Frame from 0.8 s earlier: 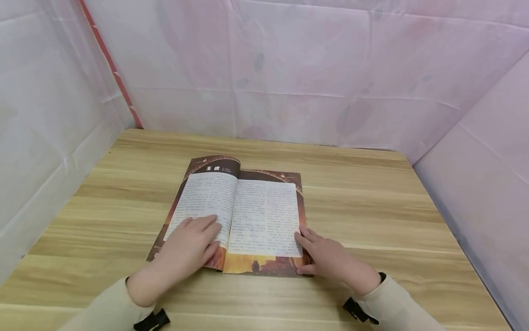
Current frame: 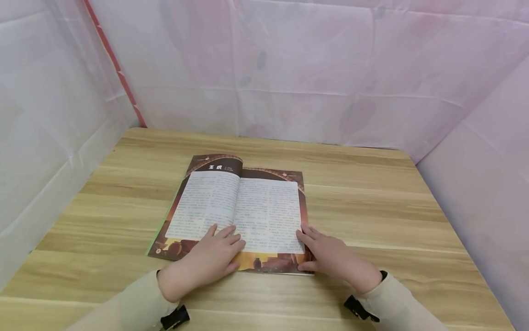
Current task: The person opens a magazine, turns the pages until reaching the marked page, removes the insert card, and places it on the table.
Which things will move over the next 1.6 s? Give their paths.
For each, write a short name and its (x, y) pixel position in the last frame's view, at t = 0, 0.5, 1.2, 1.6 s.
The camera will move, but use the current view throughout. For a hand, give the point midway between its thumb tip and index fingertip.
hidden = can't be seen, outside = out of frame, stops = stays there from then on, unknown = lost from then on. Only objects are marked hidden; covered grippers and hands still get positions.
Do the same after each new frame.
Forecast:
left hand: (246, 258) (249, 268) (245, 260) (249, 249)
right hand: (303, 252) (303, 250) (301, 242) (308, 236)

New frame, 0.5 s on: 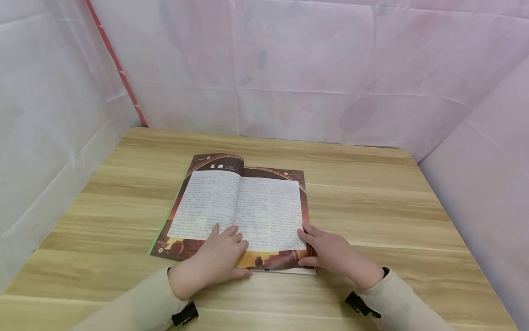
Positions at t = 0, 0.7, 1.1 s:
left hand: (251, 267) (247, 259) (251, 249)
right hand: (304, 249) (302, 241) (309, 235)

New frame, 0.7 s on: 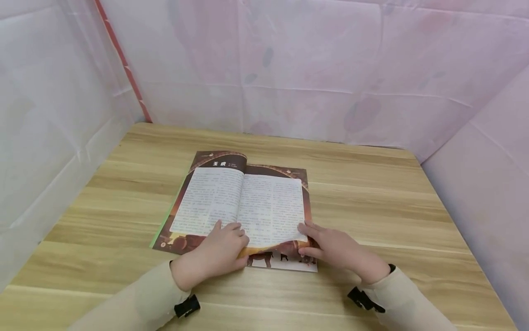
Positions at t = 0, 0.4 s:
left hand: (249, 256) (253, 245)

